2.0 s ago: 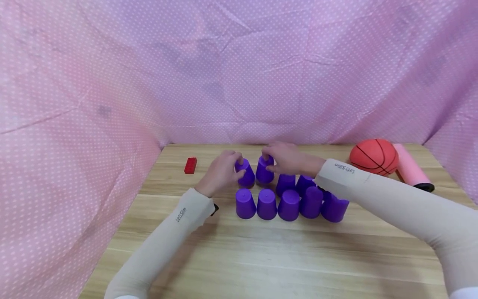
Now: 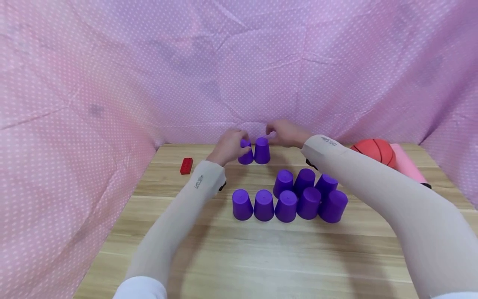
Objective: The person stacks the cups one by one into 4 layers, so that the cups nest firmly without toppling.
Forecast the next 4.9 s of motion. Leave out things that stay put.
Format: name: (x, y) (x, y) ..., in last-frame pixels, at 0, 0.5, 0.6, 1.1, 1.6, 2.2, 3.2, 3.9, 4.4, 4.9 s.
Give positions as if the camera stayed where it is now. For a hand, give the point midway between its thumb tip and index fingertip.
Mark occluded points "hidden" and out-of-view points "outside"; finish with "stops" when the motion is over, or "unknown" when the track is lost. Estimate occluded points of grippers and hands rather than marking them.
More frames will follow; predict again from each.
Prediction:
purple plastic cup: (283, 183) (283, 183) (283, 183) (284, 184) (285, 184) (285, 184) (283, 153) stops
purple plastic cup: (304, 180) (304, 180) (304, 180) (306, 182) (305, 183) (306, 182) (307, 150) (300, 154) stops
left hand: (248, 146) (276, 162) (282, 168) (288, 183) (285, 183) (283, 183) (283, 148) (281, 146) (256, 158) (242, 195)
right hand: (266, 138) (287, 155) (294, 163) (312, 181) (310, 182) (309, 182) (309, 146) (302, 149) (314, 153) (331, 183)

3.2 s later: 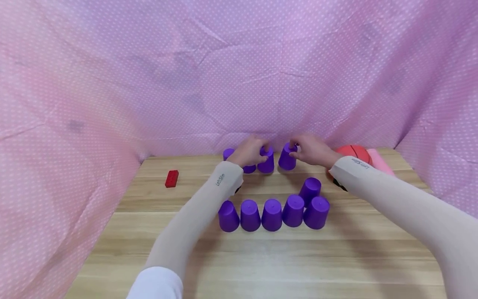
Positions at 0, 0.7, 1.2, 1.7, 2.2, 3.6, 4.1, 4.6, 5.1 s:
purple plastic cup: (310, 190) (310, 190) (310, 190) (310, 190) (308, 191) (306, 188) (298, 168) (285, 147) (276, 141)
purple plastic cup: (229, 217) (229, 217) (229, 217) (229, 217) (227, 216) (224, 208) (220, 183) (227, 153) (233, 143)
left hand: (266, 156) (265, 154) (239, 167) (226, 205) (227, 212) (219, 207) (216, 180) (226, 148) (233, 136)
right hand: (291, 153) (284, 156) (295, 160) (311, 189) (314, 192) (314, 186) (306, 166) (289, 142) (277, 134)

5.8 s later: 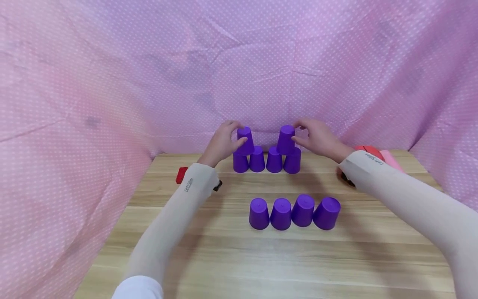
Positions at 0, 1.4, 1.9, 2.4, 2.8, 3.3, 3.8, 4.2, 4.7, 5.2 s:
purple plastic cup: (259, 213) (259, 215) (259, 216) (257, 212) (250, 194) (245, 161) (247, 125) (248, 119) (253, 118) (255, 117)
purple plastic cup: (281, 213) (281, 215) (281, 216) (280, 212) (280, 196) (275, 162) (271, 132) (266, 139) stops
left hand: (243, 135) (258, 212) (259, 214) (257, 209) (247, 192) (241, 156) (244, 117) (247, 109) (251, 108) (255, 106)
right hand: (292, 134) (282, 213) (282, 212) (282, 209) (284, 195) (279, 158) (271, 126) (263, 130) stops

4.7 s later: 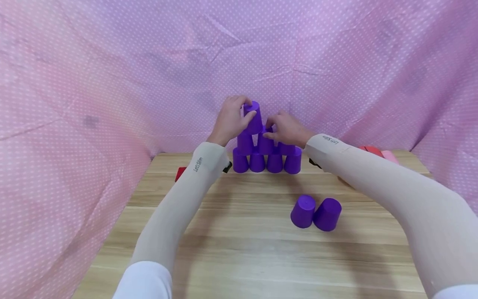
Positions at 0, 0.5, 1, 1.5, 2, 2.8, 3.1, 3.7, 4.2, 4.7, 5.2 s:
purple plastic cup: (302, 211) (302, 211) (302, 211) (302, 211) (302, 211) (306, 214) (306, 214) (293, 201) (266, 155) (263, 116) (262, 96)
purple plastic cup: (327, 214) (327, 214) (327, 214) (327, 214) (327, 214) (333, 217) (332, 217) (331, 210) (323, 164) (297, 119) (280, 118)
left hand: (252, 108) (255, 105) (249, 111) (261, 143) (293, 191) (307, 212) (307, 212) (293, 198) (263, 151) (258, 108) (260, 83)
right hand: (265, 133) (266, 133) (275, 132) (293, 152) (319, 198) (338, 217) (335, 217) (334, 205) (325, 158) (300, 111) (280, 107)

